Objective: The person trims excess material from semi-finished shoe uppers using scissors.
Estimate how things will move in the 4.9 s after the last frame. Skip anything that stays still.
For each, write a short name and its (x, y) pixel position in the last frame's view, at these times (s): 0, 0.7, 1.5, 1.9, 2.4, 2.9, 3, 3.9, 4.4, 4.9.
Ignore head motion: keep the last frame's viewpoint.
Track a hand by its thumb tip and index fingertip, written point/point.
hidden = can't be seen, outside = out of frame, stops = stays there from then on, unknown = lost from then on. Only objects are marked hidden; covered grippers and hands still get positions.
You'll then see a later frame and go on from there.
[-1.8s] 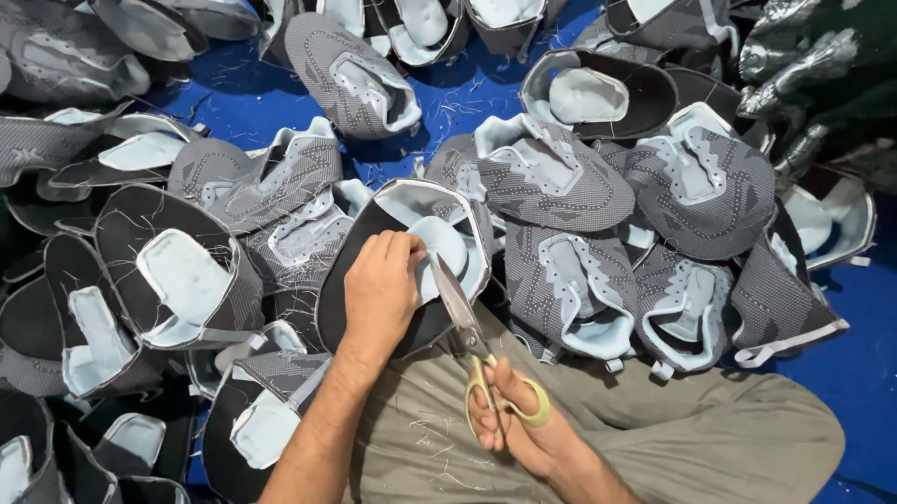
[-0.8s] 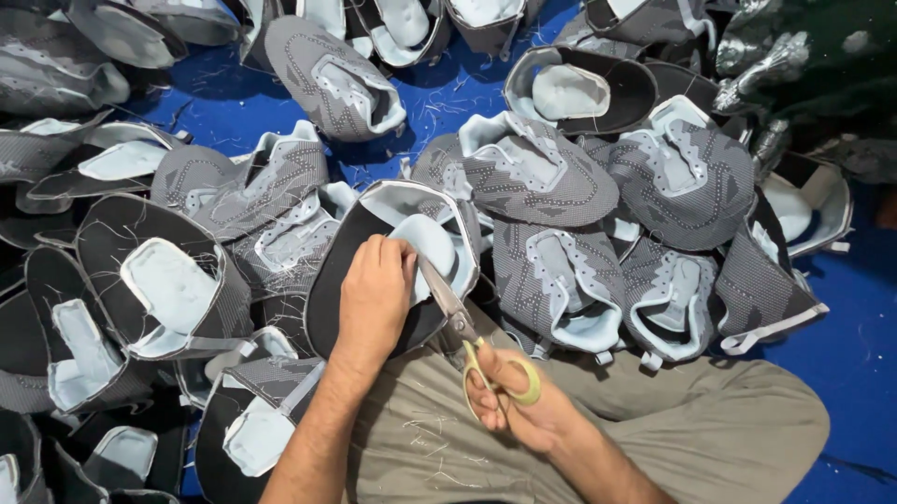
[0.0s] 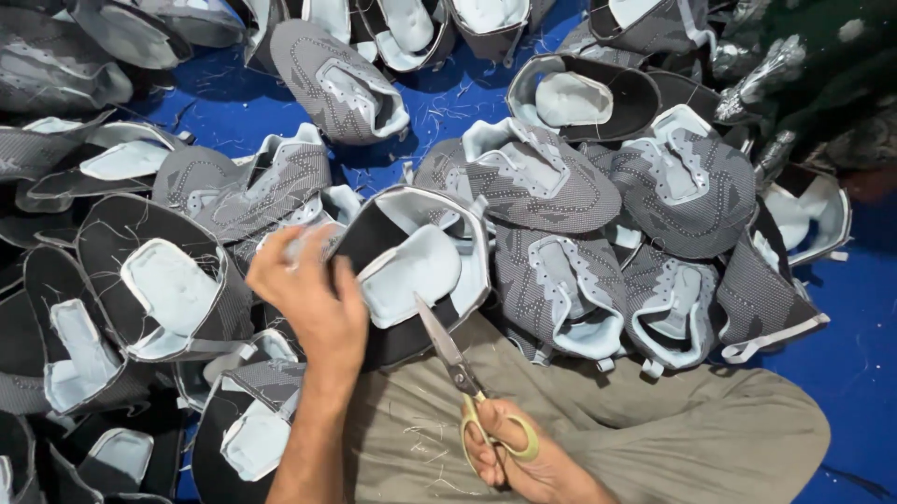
scissors with yellow handles: (462, 378) (456, 372) (471, 383) (470, 405) (463, 408) (468, 407) (477, 424) (459, 431) (483, 432) (471, 410)
gray knit shoe upper: (406, 274) (401, 268) (411, 248) (397, 279) (396, 278) (394, 280) (394, 279) (410, 303) (417, 302) (424, 301)
left hand: (343, 252)/(336, 235) (395, 266)/(394, 248) (389, 245)/(378, 228) (393, 372)/(368, 333) (388, 377)/(374, 320) (386, 350)/(376, 343) (377, 346)/(368, 342) (352, 351)/(355, 357) (346, 347)/(349, 353) (357, 362)/(361, 352)
right hand: (491, 402)/(480, 436) (472, 402)/(470, 432) (481, 419)/(478, 439) (479, 442)/(475, 446) (456, 458)/(467, 451) (469, 452)/(478, 455) (494, 460)/(491, 464) (520, 449)/(490, 485) (518, 464)/(489, 476) (498, 449)/(494, 469)

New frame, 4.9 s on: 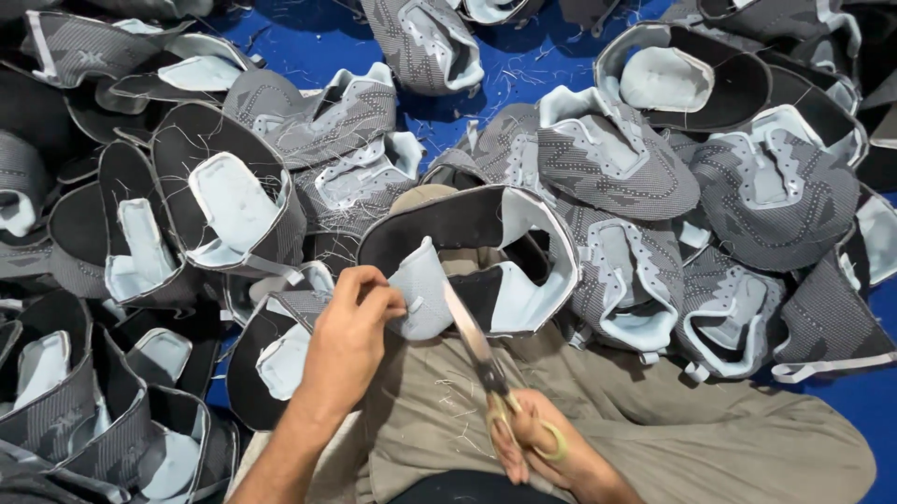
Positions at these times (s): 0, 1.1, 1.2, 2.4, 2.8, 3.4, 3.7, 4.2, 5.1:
scissors with yellow handles: (493, 378) (507, 369) (508, 367) (504, 386) (509, 383) (490, 374) (499, 380) (503, 386) (507, 424)
gray knit shoe upper: (465, 262) (460, 262) (461, 260) (463, 258) (465, 261) (447, 264) (454, 261) (455, 261) (446, 252)
left hand: (390, 311)/(396, 302) (432, 319)/(442, 284) (440, 317)/(444, 285) (409, 292)/(411, 288) (411, 291)/(411, 289) (453, 324)/(434, 258) (457, 316)/(450, 242) (384, 253)/(399, 263) (400, 336)/(412, 326)
right hand: (517, 420)/(507, 439) (540, 410)/(513, 428) (540, 410)/(514, 428) (560, 414)/(502, 425) (555, 426)/(518, 433) (515, 408)/(494, 426) (514, 414)/(498, 427) (527, 440)/(509, 443) (502, 478)/(498, 453)

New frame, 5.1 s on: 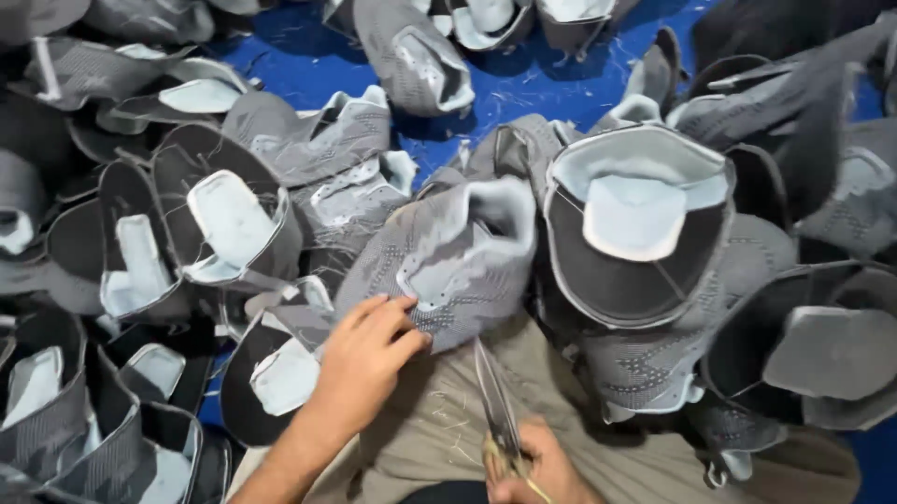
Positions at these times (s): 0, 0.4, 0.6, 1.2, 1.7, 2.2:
scissors with yellow handles: (503, 437) (494, 373) (490, 379) (482, 364) (526, 363) (503, 364)
gray knit shoe upper: (442, 266) (431, 266) (435, 268) (439, 274) (415, 251) (432, 263)
left hand: (397, 348)/(409, 337) (403, 308)/(387, 279) (403, 294)/(360, 245) (403, 265)/(364, 241) (416, 349)/(431, 323) (428, 314)/(414, 289)
right hand: (498, 490)/(494, 467) (492, 429)/(496, 434) (486, 421)/(493, 430) (478, 402)/(480, 409) (504, 413)/(504, 409) (497, 407)/(498, 422)

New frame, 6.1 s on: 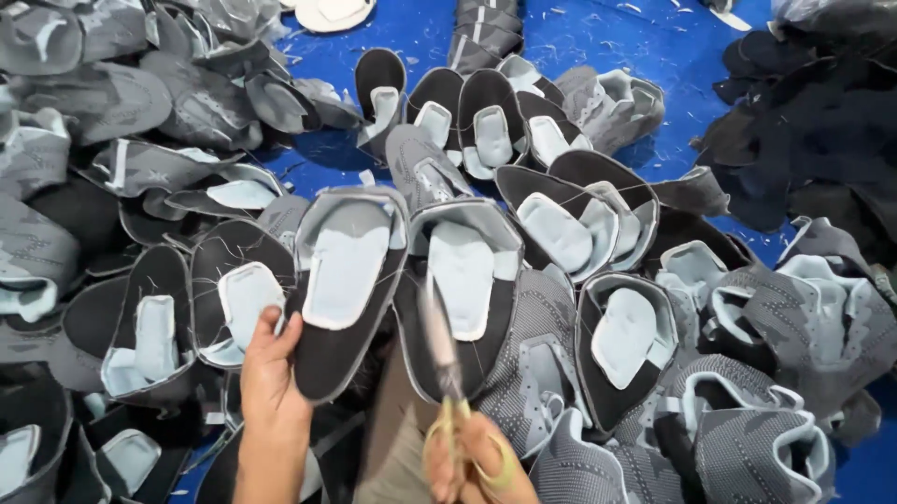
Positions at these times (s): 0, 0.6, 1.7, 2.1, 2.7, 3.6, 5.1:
scissors with yellow handles: (450, 381) (419, 393) (347, 394) (575, 501) (503, 440) (479, 408) (530, 372)
gray knit shoe upper: (345, 287) (314, 280) (163, 327) (473, 328) (485, 306) (504, 307) (481, 307)
left hand: (298, 318)/(281, 306) (266, 347)/(268, 331) (161, 391)/(207, 341) (407, 333)/(436, 302) (467, 346)/(472, 334) (442, 306)/(445, 301) (497, 291)/(489, 292)
right hand: (450, 467)/(441, 480) (417, 418)/(413, 452) (353, 409)/(341, 462) (542, 492)/outside (524, 490)/(486, 498) (504, 441)/(479, 483) (550, 396)/(532, 430)

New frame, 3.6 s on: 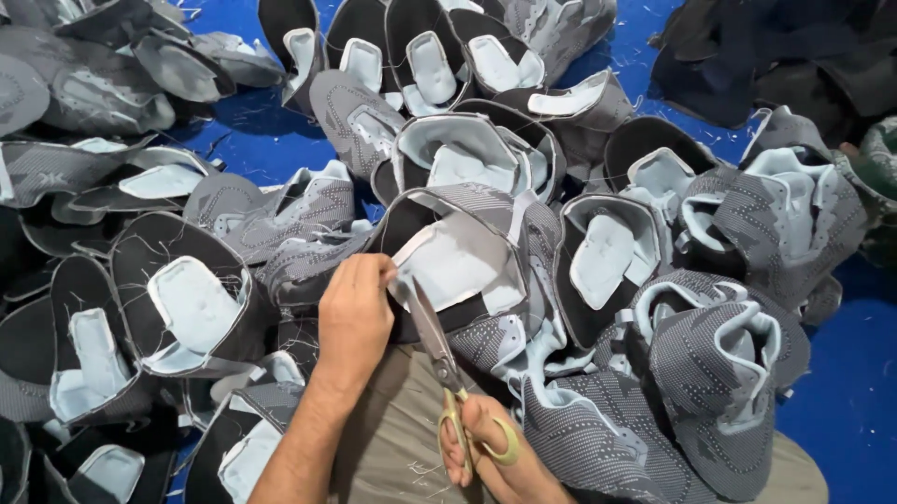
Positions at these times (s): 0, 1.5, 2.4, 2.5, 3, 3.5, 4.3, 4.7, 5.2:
scissors with yellow handles: (447, 374) (496, 325) (488, 341) (488, 334) (490, 350) (495, 333) (525, 357) (444, 371) (438, 412)
gray knit shoe upper: (455, 263) (431, 266) (434, 266) (434, 262) (432, 267) (433, 267) (431, 267) (399, 288) (366, 292)
left hand: (386, 276)/(387, 270) (447, 245)/(437, 247) (434, 248)/(430, 248) (422, 250)/(422, 248) (428, 255)/(411, 239) (426, 266)/(416, 260) (403, 276)/(403, 261) (334, 322)/(361, 312) (295, 330)/(273, 311)
right hand: (476, 406)/(459, 447) (519, 347)/(506, 383) (519, 364)/(493, 395) (513, 365)/(494, 393) (530, 374)/(492, 404) (541, 355)/(497, 389) (557, 414)/(518, 410) (444, 403)/(459, 423) (416, 469)/(463, 422)

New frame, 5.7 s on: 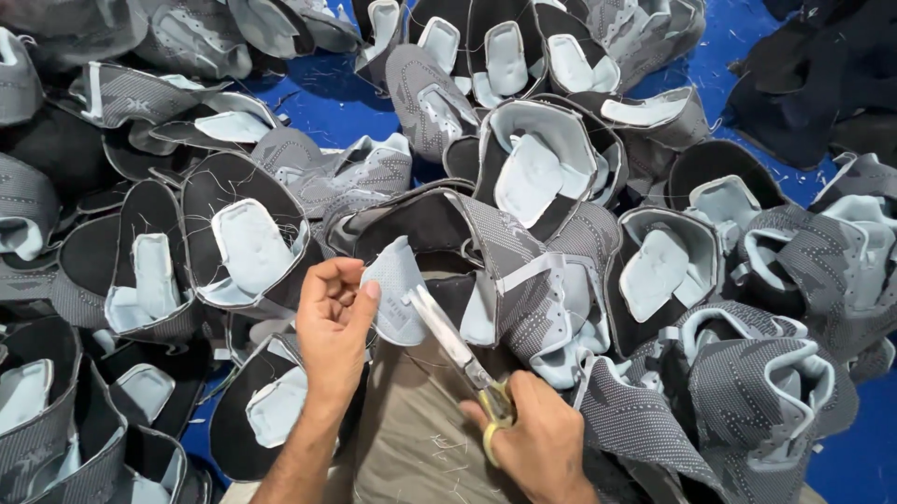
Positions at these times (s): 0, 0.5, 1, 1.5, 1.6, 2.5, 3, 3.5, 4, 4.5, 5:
scissors with yellow handles: (479, 378) (463, 385) (530, 396) (540, 422) (520, 408) (487, 415) (485, 409) (470, 401) (465, 396) (462, 393) (472, 404)
gray knit shoe upper: (435, 266) (434, 265) (445, 265) (448, 293) (466, 280) (458, 270) (457, 279) (455, 280) (454, 271) (453, 272) (449, 281)
left hand: (371, 286)/(355, 266) (348, 285)/(360, 275) (429, 317)/(414, 243) (389, 241)/(384, 227) (416, 226)/(410, 213) (436, 313)/(427, 309) (390, 304)/(388, 301) (420, 305)/(412, 302) (413, 302)/(406, 301) (412, 301)/(405, 301) (359, 299)/(359, 289)
right hand: (464, 406)/(510, 402) (441, 428)/(479, 428) (492, 424)/(506, 416) (499, 443)/(509, 430) (487, 437)/(499, 428) (503, 459)/(493, 475) (509, 450)/(494, 474) (491, 436)/(480, 467) (479, 429)/(476, 456) (474, 423)/(469, 453) (483, 442)/(479, 469)

